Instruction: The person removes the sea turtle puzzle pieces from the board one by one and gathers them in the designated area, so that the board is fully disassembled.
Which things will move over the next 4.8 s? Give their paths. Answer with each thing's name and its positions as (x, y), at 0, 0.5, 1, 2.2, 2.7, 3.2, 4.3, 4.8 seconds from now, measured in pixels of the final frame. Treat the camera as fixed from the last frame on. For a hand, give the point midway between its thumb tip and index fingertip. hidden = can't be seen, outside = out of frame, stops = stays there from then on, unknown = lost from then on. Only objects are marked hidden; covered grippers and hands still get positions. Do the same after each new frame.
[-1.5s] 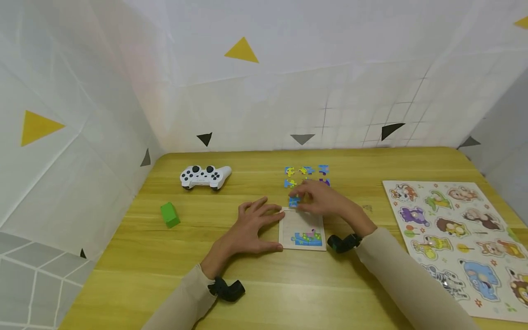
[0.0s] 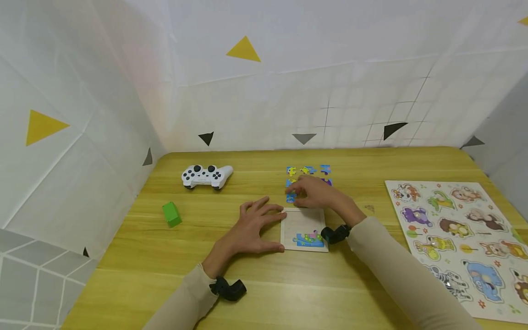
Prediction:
blue and green edge puzzle piece: (304, 240) (304, 240) (304, 240) (304, 240) (304, 240) (303, 240) (303, 238) (306, 229)
right hand: (295, 199) (298, 198) (306, 210) (308, 235) (309, 237) (310, 238) (308, 242) (309, 231)

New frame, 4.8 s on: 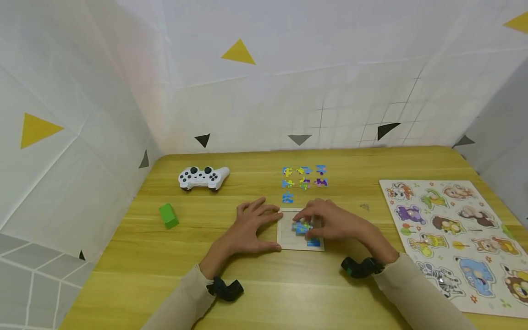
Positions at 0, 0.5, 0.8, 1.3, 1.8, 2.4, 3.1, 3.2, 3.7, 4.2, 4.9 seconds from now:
blue and green edge puzzle piece: (302, 228) (306, 214) (308, 208) (305, 200) stops
right hand: (305, 230) (310, 215) (312, 208) (310, 201) (309, 200) (307, 199) (311, 201) (312, 202) (313, 218) (312, 235) (315, 244)

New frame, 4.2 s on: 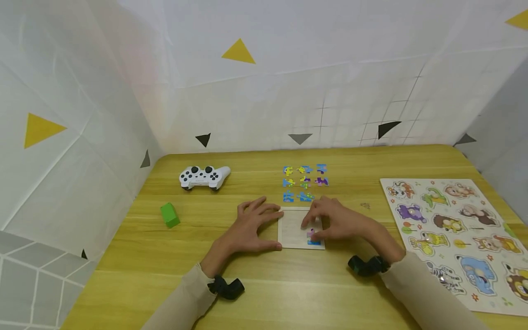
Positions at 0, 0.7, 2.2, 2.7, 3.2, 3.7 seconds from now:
blue and pink corner puzzle piece: (314, 237) (314, 238) (314, 235) (320, 215) (324, 201) (322, 198)
right hand: (313, 234) (315, 243) (315, 238) (322, 216) (326, 203) (325, 200)

